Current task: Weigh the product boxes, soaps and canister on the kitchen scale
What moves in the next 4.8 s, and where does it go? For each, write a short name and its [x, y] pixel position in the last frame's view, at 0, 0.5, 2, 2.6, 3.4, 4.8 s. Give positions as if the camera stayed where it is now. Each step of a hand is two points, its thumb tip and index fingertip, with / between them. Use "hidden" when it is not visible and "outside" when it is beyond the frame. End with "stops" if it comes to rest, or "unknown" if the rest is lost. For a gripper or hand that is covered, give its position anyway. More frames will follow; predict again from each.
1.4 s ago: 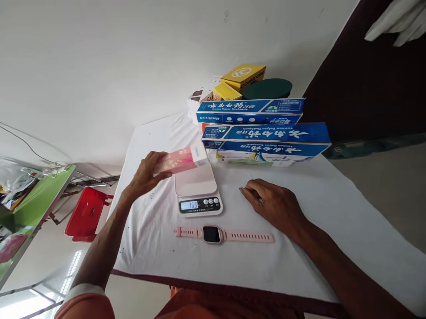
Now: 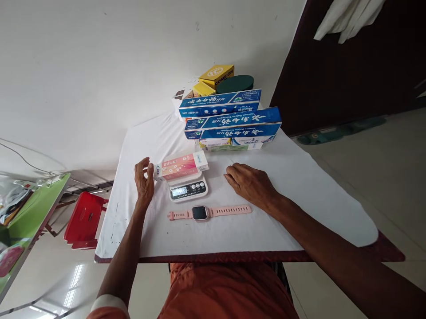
pink toothpaste box: [181, 166] [182, 163] [245, 158] stops
blue toothpaste box: [233, 123] [233, 123] [231, 124] [191, 143] [179, 168] [150, 153]
left hand: [150, 164]/[149, 158] [183, 173]/[178, 158] [223, 134]/[214, 115] [181, 158]/[171, 142] [169, 180]/[161, 158] [151, 162]/[148, 152]
right hand: [228, 173]/[230, 179] [229, 172]/[231, 179] [221, 180]/[225, 190] [221, 178]/[226, 187] stops

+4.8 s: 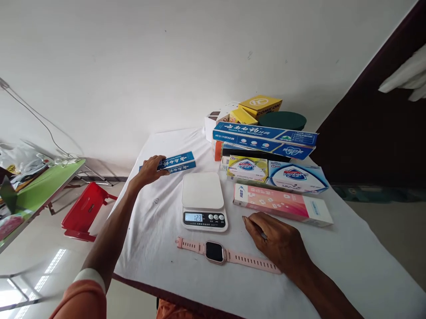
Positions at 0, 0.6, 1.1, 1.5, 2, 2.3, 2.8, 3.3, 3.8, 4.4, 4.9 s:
blue toothpaste box: [170, 164] [161, 148] stops
yellow and white soap box: [247, 167] [247, 167] [247, 167] [247, 167] [246, 166] [249, 167] [198, 187] [198, 192] [198, 192] [178, 177] [150, 158]
left hand: [168, 174]/[167, 162] [163, 153]/[160, 145] [217, 138]/[215, 115] [263, 158]/[262, 137] [245, 178]/[250, 158] [249, 179]/[249, 161] [203, 199]/[203, 178] [198, 195]/[193, 166] [199, 202]/[197, 177] [178, 187]/[175, 172] [154, 165]/[150, 157]
right hand: [247, 216]/[253, 230] [250, 211]/[255, 225] [248, 212]/[252, 227] [248, 212]/[251, 226] [247, 213]/[249, 224] [247, 212]/[249, 224] [245, 213]/[248, 224] [246, 213]/[247, 224] [246, 214]/[250, 227] stops

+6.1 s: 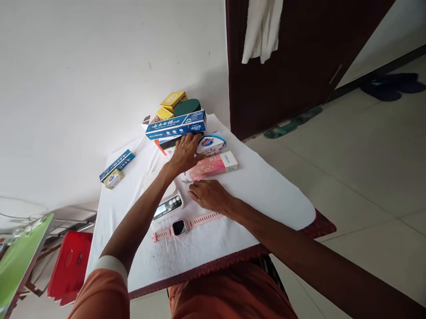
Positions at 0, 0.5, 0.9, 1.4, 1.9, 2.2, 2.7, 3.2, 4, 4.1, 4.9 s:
pink toothpaste box: [210, 167] [210, 167] [210, 167] [210, 167] [210, 167] [210, 167] [210, 167] [210, 167] [213, 153] [210, 149] [156, 186]
blue and white soap box: [209, 144] [200, 146] [156, 183] [159, 187] [159, 187] [141, 173] [130, 169] stops
left hand: [203, 156]/[203, 138] [196, 159]/[189, 144] [155, 193]/[149, 180] [149, 191]/[139, 172] [163, 197]/[157, 180] [144, 181]/[137, 172] [133, 172]/[129, 169] [134, 165]/[129, 161] [210, 166]/[205, 152] [203, 165]/[198, 147] [152, 190]/[142, 171]

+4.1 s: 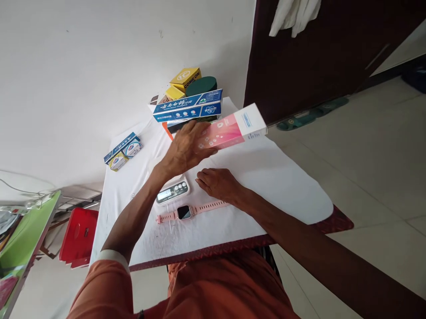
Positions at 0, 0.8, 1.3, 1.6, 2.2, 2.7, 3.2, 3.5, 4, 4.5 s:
pink toothpaste box: [225, 132] [162, 170] [162, 170] [163, 168] [118, 150] stops
green toothpaste box: [206, 140] [206, 140] [206, 140] [206, 140] [206, 140] [206, 140] [206, 140] [207, 139] [174, 154] [162, 172]
left hand: [215, 150]/[211, 130] [158, 174]/[147, 154] [152, 177]/[141, 161] [165, 179]/[158, 164] [120, 155]/[115, 148] [125, 151]/[116, 142] [200, 151]/[200, 135] [202, 146]/[201, 136] [172, 160]/[167, 151] [160, 178]/[152, 161]

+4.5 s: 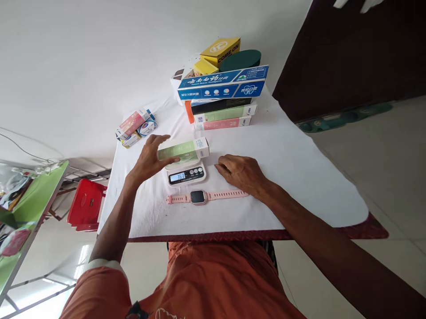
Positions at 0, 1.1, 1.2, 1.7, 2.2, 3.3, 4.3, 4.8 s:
green toothpaste box: [182, 152] [157, 134] [139, 119] [124, 112] hidden [125, 117] stops
blue toothpaste box: [223, 83] [223, 83] [223, 83] [223, 83] [223, 83] [203, 87] [177, 150] [177, 150]
left hand: [179, 158]/[171, 139] [154, 142]/[151, 134] [138, 129]/[133, 120] [125, 117]/[122, 113] unknown

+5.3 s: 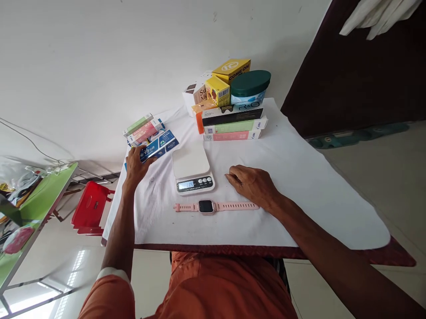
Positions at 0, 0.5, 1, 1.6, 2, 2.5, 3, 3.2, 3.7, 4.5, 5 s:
blue toothpaste box: [153, 149] [147, 150] [144, 147] stops
black and white R&O box: [232, 114] [232, 114] [232, 114] [232, 114] [232, 114] [232, 114] [232, 110] [234, 111] [221, 121] [189, 159] [188, 160]
left hand: [155, 158]/[148, 148] [150, 156]/[145, 148] [146, 152]/[141, 144] [189, 135]/[186, 122] [218, 146]/[219, 132] [223, 149]/[224, 137] [230, 118]/[218, 104] [229, 120]/[220, 111] [210, 131]/[201, 121] [179, 158]/[175, 149] [186, 167]/[182, 151]

